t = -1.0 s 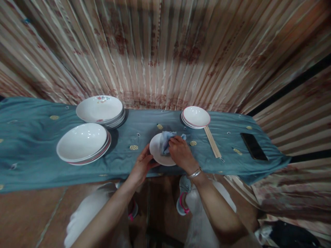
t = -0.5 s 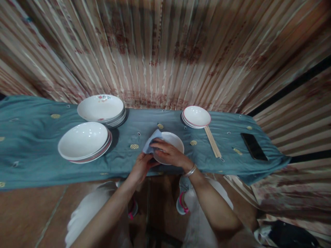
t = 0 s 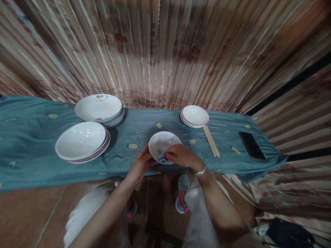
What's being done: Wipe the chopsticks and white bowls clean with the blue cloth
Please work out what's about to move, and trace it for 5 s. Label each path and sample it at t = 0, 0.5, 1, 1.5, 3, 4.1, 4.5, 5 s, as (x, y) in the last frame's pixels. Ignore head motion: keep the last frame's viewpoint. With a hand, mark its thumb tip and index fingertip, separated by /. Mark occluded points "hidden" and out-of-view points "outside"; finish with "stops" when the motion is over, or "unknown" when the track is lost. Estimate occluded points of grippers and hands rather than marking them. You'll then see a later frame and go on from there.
blue cloth: (163, 157) (161, 140) (165, 133) (162, 156) (152, 148) (176, 160) (154, 157) (159, 137)
right hand: (166, 156)/(168, 162) (160, 149)/(156, 147) (165, 143)/(163, 141) (162, 153)/(164, 159) (156, 150)/(149, 146) (174, 150)/(177, 154) (157, 158)/(154, 159) (161, 148)/(157, 141)

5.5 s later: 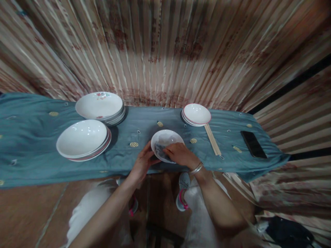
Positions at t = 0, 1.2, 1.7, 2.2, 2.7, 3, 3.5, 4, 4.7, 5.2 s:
blue cloth: (162, 153) (178, 150) (157, 149) (161, 133) (165, 141) (163, 153) (174, 161) (165, 144) (172, 156) (186, 158)
right hand: (164, 150)/(166, 155) (181, 147)/(183, 151) (160, 158)/(155, 148) (161, 144)/(160, 135) (167, 147)/(170, 150) (161, 151)/(161, 153) (174, 158)/(172, 160) (171, 147)/(168, 144) (176, 154)/(178, 159) (190, 149)/(192, 156)

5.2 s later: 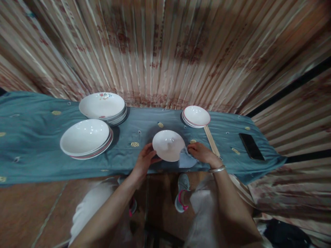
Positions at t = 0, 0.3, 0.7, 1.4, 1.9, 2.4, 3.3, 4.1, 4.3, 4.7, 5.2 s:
blue cloth: (186, 158) (185, 161) (184, 157) (203, 129) (201, 128) (200, 127) (154, 145) (125, 141) (124, 141) (121, 141) (157, 149)
white bowl: (169, 145) (169, 145) (172, 140) (202, 110) (199, 114) stops
white bowl: (85, 137) (85, 137) (85, 137) (85, 137) (85, 137) (85, 137) (85, 137) (85, 139) (83, 138) (77, 136) (137, 127)
left hand: (158, 151)/(155, 145) (158, 151)/(155, 145) (161, 145)/(158, 140) (196, 130)/(191, 115) (192, 128)/(189, 113) (194, 127)/(189, 114) (148, 132)/(138, 122) (124, 141)/(119, 137) (121, 140)/(117, 136) (121, 139)/(116, 135) (137, 140)/(137, 136)
right hand: (190, 150)/(192, 156) (182, 149)/(188, 156) (184, 143)/(190, 151) (208, 121)/(206, 126) unknown

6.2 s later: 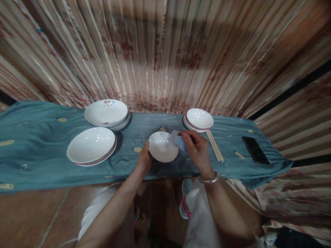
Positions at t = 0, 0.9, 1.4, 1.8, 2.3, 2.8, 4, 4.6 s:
blue cloth: (177, 141) (156, 149) (161, 135) (170, 143) (165, 160) (156, 147) (161, 155) (161, 137)
left hand: (149, 140)/(155, 140) (152, 138)/(156, 138) (154, 139)/(157, 135) stops
right hand: (184, 134)/(180, 135) (160, 152)/(152, 146) (163, 141)/(158, 132) (176, 144)/(173, 142) (167, 160)/(166, 162) (157, 145)/(154, 145) (160, 154)/(157, 154) (164, 137)/(161, 132)

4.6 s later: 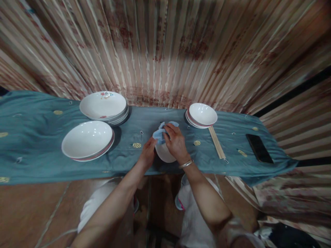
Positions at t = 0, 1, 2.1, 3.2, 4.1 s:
blue cloth: (161, 133) (170, 139) (161, 147) (173, 143) (171, 138)
right hand: (164, 133)/(161, 127) (175, 142)/(171, 138) (160, 149)/(161, 147) (178, 146)/(173, 145) (171, 147)/(164, 138)

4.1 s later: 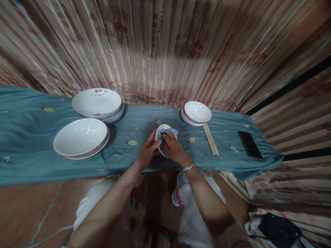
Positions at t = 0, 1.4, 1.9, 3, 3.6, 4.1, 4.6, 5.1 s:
blue cloth: (167, 135) (160, 127) (173, 134) (166, 147) (164, 137) (167, 139) (167, 154) (165, 137)
right hand: (166, 144)/(159, 135) (162, 130)/(161, 129) (176, 133)/(175, 133) (169, 148)/(168, 151) (164, 140)/(162, 140) (169, 142)/(165, 142) (164, 149)/(166, 156) (163, 142)/(158, 138)

